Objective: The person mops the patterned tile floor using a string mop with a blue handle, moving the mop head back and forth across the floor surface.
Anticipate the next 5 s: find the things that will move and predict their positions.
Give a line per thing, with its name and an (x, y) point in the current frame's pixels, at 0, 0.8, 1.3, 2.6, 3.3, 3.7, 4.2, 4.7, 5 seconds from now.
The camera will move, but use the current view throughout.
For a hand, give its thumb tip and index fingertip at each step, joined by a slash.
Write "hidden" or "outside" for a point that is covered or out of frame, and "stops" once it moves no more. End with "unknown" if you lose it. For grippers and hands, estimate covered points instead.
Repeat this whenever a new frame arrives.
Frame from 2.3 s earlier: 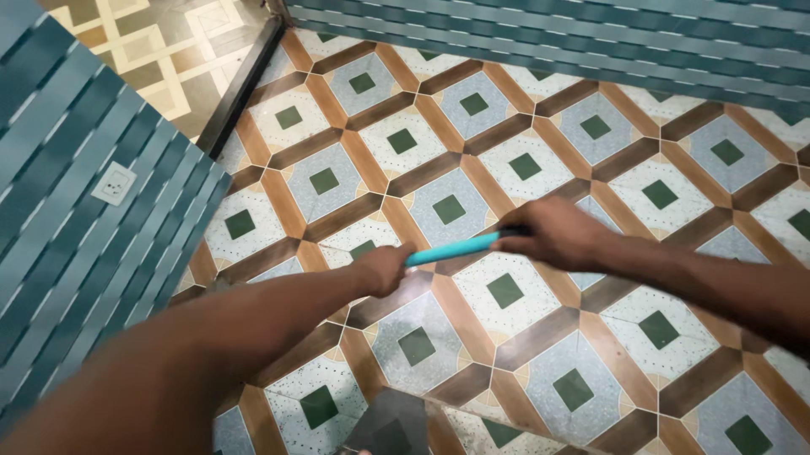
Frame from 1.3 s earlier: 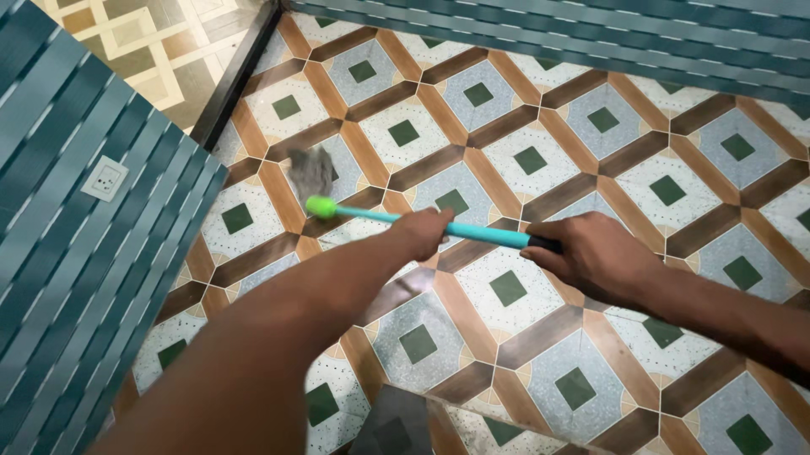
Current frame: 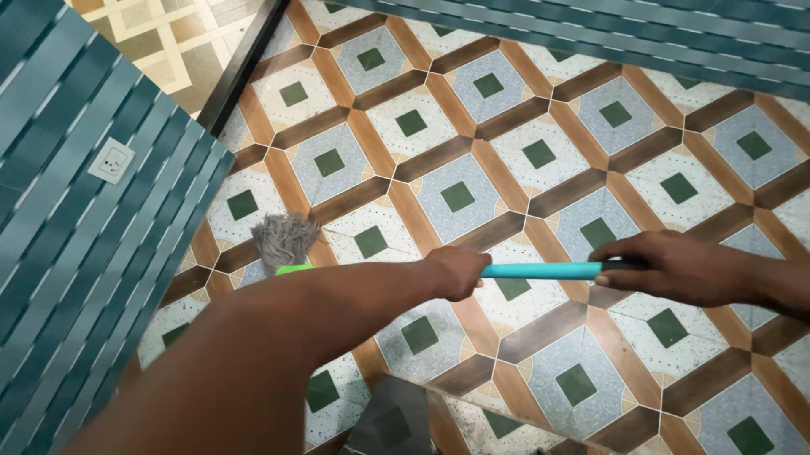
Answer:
string mop with blue handle: (487, 270) (387, 278) (480, 237) (467, 271) (436, 212) (424, 226) (388, 273) (425, 233) (388, 238)
left hand: (477, 285)/(480, 274) (376, 291)/(381, 279) (470, 250)/(472, 234) (458, 288)/(461, 270) (434, 230)/(433, 210) (418, 247)/(419, 228) (386, 285)/(385, 272) (426, 247)/(423, 229) (396, 259)/(388, 227)
right hand: (600, 281)/(596, 265) (455, 291)/(465, 285) (581, 231)/(584, 215) (627, 250)/(636, 247) (614, 117)/(629, 109) (587, 137)/(613, 130) (535, 226)/(553, 217) (610, 163)/(644, 151) (540, 173)/(572, 160)

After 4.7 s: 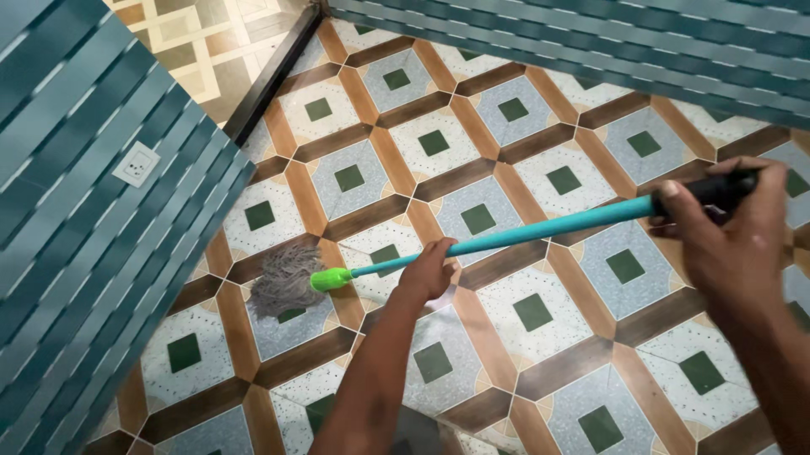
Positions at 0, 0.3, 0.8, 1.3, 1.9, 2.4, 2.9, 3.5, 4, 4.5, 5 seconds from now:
string mop with blue handle: (458, 249) (420, 251) (383, 284) (473, 285) (351, 296) (438, 270) (388, 281) (403, 283) (458, 282) (355, 292) (466, 250)
left hand: (455, 265)/(453, 246) (423, 275)/(417, 242) (382, 292)/(373, 273) (475, 297)/(464, 285) (350, 305)/(345, 294) (439, 281)/(427, 267) (386, 295)/(386, 276) (406, 293)/(400, 278) (453, 296)/(454, 280) (351, 304)/(347, 290) (467, 263)/(458, 249)
right hand: (675, 182)/(716, 171) (597, 189)/(633, 177) (526, 293)/(544, 276) (713, 262)/(725, 255) (482, 292)/(504, 284) (645, 242)/(663, 213) (543, 285)/(571, 264) (587, 270)/(591, 250) (684, 265)/(704, 246) (485, 291)/(498, 275) (718, 190)/(722, 162)

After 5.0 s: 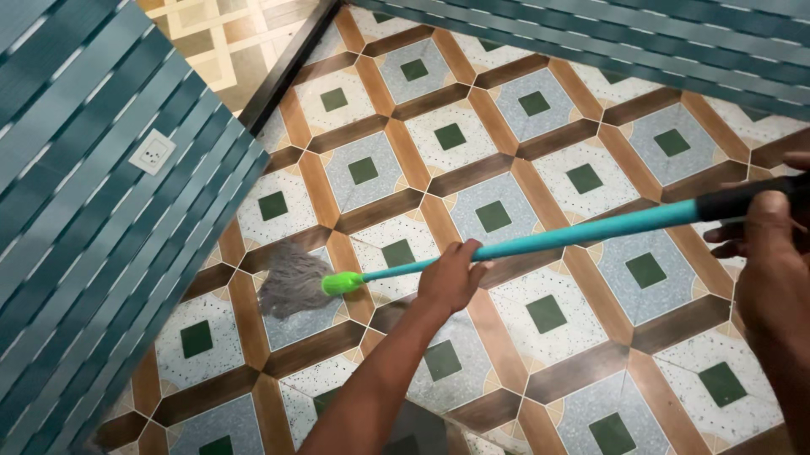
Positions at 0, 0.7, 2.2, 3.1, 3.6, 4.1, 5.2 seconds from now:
string mop with blue handle: (486, 253) (375, 287) (354, 303) (466, 283) (370, 303) (501, 286) (429, 306)
left hand: (486, 265)/(477, 250) (370, 296)/(369, 278) (354, 324)/(350, 295) (465, 296)/(463, 284) (375, 305)/(370, 290) (516, 295)/(495, 280) (428, 316)/(421, 309)
right hand: (765, 205)/(772, 174) (511, 310)/(524, 291) (474, 343)/(481, 325) (689, 283)/(718, 274) (503, 330)/(526, 314) (727, 259)/(764, 246) (619, 278)/(641, 258)

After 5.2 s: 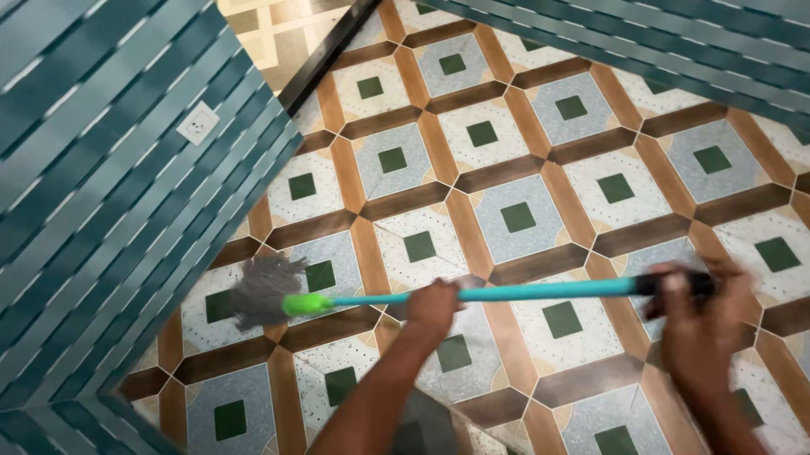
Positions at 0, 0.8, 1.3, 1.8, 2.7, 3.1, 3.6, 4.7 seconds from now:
string mop with blue handle: (466, 294) (409, 288) (469, 283) (530, 274) (437, 298) (523, 250) (514, 274) (519, 255)
left hand: (460, 306)/(453, 298) (404, 302)/(400, 290) (466, 297)/(459, 286) (531, 288)/(520, 272) (440, 308)/(434, 299) (520, 261)/(509, 254) (507, 291)/(498, 274) (499, 262)/(499, 255)
right hand: (669, 280)/(693, 261) (546, 250)/(566, 229) (665, 235)/(678, 215) outside (614, 257)/(628, 240) outside/(773, 191) (751, 247)/(769, 253) (754, 261)/(783, 268)

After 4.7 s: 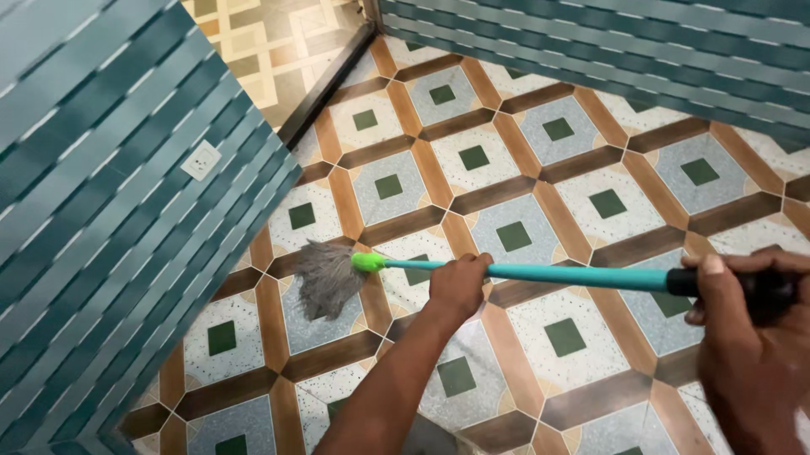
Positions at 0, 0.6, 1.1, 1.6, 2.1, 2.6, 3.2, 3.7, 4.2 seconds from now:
string mop with blue handle: (496, 270) (403, 294) (483, 303) (438, 301) (425, 296) (468, 317) (415, 303) (479, 323) (434, 320)
left hand: (481, 279)/(481, 273) (395, 303)/(397, 283) (483, 313)/(478, 296) (434, 308)/(434, 297) (431, 308)/(422, 285) (467, 326)/(463, 312) (416, 314)/(410, 293) (488, 337)/(482, 320) (435, 331)/(431, 316)
right hand: (703, 266)/(729, 271) (494, 372)/(506, 362) (679, 343)/(690, 336) (567, 370)/(569, 371) (544, 354)/(546, 343) (670, 365)/(654, 375) (486, 366)/(494, 343) (660, 357)/(675, 348) (569, 346)/(583, 349)

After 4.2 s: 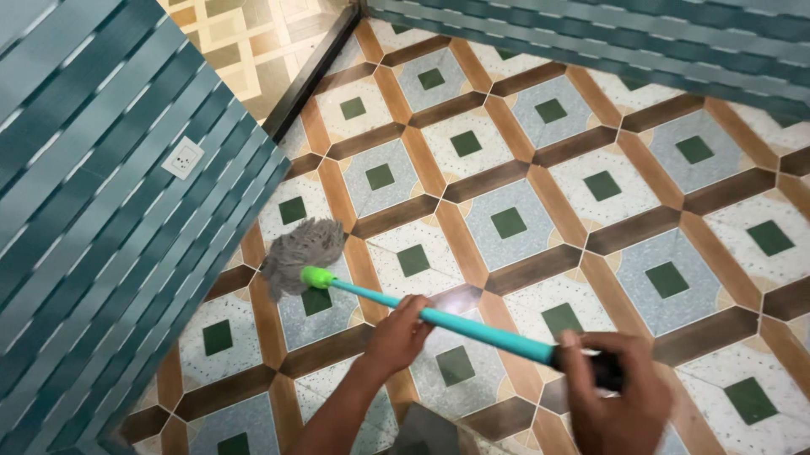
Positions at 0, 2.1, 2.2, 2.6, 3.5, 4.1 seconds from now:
string mop with blue handle: (430, 315) (515, 265) (505, 273) (413, 274) (527, 261) (455, 285)
left hand: (433, 324)/(428, 310) (523, 276)/(508, 264) (506, 284)/(497, 269) (412, 286)/(411, 270) (530, 274)/(521, 257) (458, 294)/(451, 278)

